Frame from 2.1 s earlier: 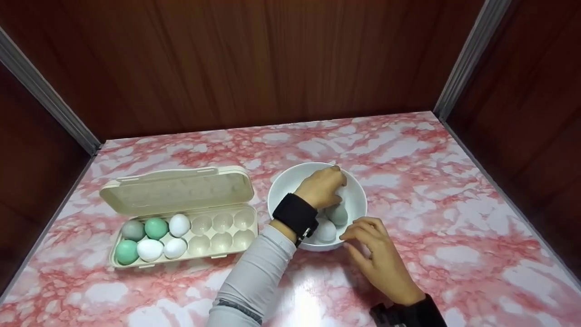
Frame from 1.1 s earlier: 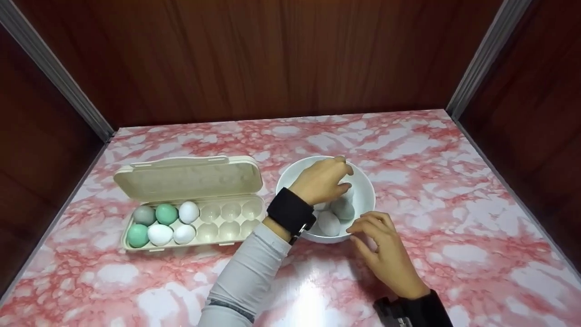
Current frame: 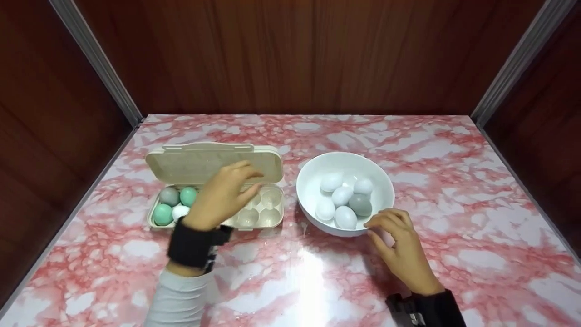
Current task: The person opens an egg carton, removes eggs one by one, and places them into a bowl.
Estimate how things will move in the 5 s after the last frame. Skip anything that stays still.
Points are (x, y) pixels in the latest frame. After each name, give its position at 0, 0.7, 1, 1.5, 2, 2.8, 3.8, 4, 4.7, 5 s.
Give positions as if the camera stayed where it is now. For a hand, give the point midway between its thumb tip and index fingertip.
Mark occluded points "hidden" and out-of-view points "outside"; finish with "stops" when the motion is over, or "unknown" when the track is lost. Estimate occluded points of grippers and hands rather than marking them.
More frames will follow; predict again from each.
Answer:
white egg: hidden (209, 215) (209, 215) (208, 215) (226, 193) (306, 176) hidden hidden hidden (333, 181)
left hand: (268, 178) (215, 208) (215, 212) (214, 212) (233, 191) (314, 176) (336, 181) (334, 180) (335, 174) (311, 165)

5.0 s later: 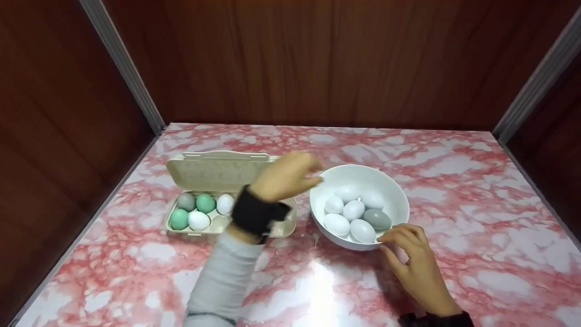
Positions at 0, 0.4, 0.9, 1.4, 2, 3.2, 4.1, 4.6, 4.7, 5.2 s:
white egg: (225, 204) (227, 204) (229, 203) (231, 202) (229, 198) (330, 179) (354, 196) (347, 198) stops
left hand: (325, 176) (263, 186) (236, 194) (233, 198) (235, 196) (339, 179) (364, 184) (356, 187) (356, 187) (358, 175)

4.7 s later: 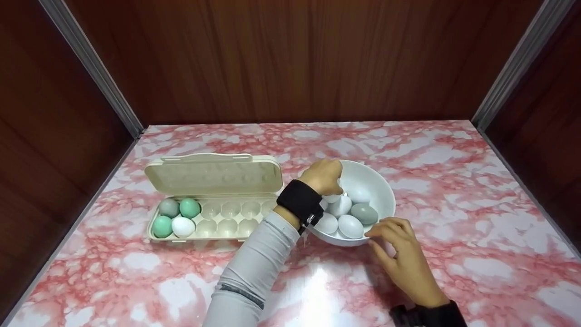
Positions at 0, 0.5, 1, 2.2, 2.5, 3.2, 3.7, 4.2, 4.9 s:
white egg: (182, 227) (182, 227) (182, 227) (185, 225) (186, 225) (186, 224) (195, 216) (233, 206) (301, 196)
left hand: (341, 183) (343, 171) (285, 166) (191, 219) (189, 227) (191, 225) (202, 215) (241, 205) (308, 194)

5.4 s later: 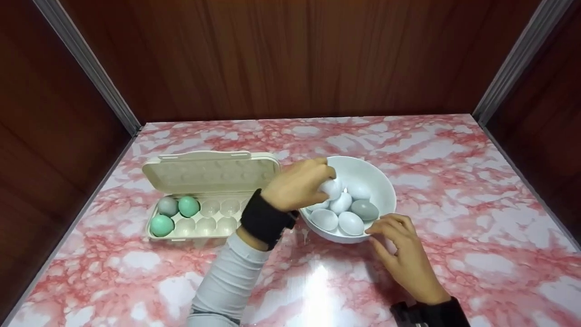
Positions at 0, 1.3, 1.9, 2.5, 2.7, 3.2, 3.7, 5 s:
white egg: (330, 189) (353, 202) stops
left hand: (332, 188) (355, 198) (349, 185) (293, 173) (265, 175) (207, 191) (196, 193) (192, 194)

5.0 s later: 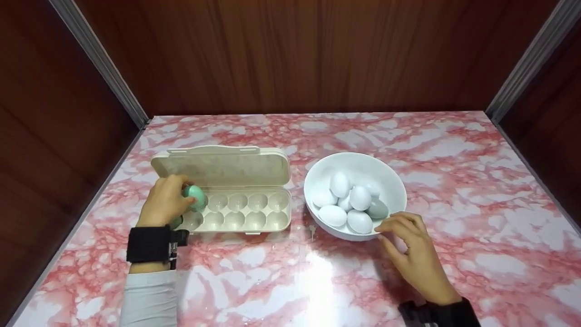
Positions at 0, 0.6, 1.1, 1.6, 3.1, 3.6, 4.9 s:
green egg: (194, 197) (214, 188) (269, 180) (336, 193) (353, 221) stops
left hand: (200, 188) (220, 182) (278, 175) (343, 191) (354, 217) (348, 201) (178, 210)

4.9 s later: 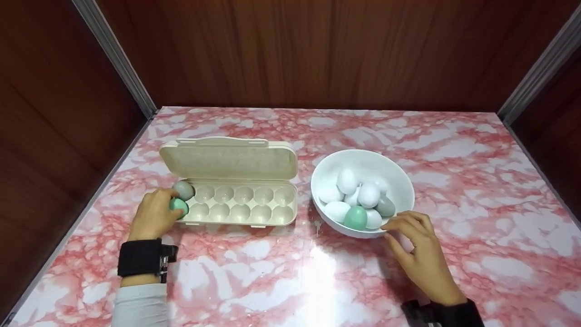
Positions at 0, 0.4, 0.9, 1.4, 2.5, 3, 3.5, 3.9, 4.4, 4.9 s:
green egg: (179, 207) (179, 207) (177, 198) (176, 182) (282, 161) (329, 176) (341, 189) (344, 190) (326, 197) (326, 197)
beige plastic egg carton: (230, 182) (230, 182) (235, 173) stops
left hand: (185, 200) (186, 203) (183, 192) (182, 177) (291, 159) (339, 176) (344, 190) (349, 188) (329, 176) (256, 155)

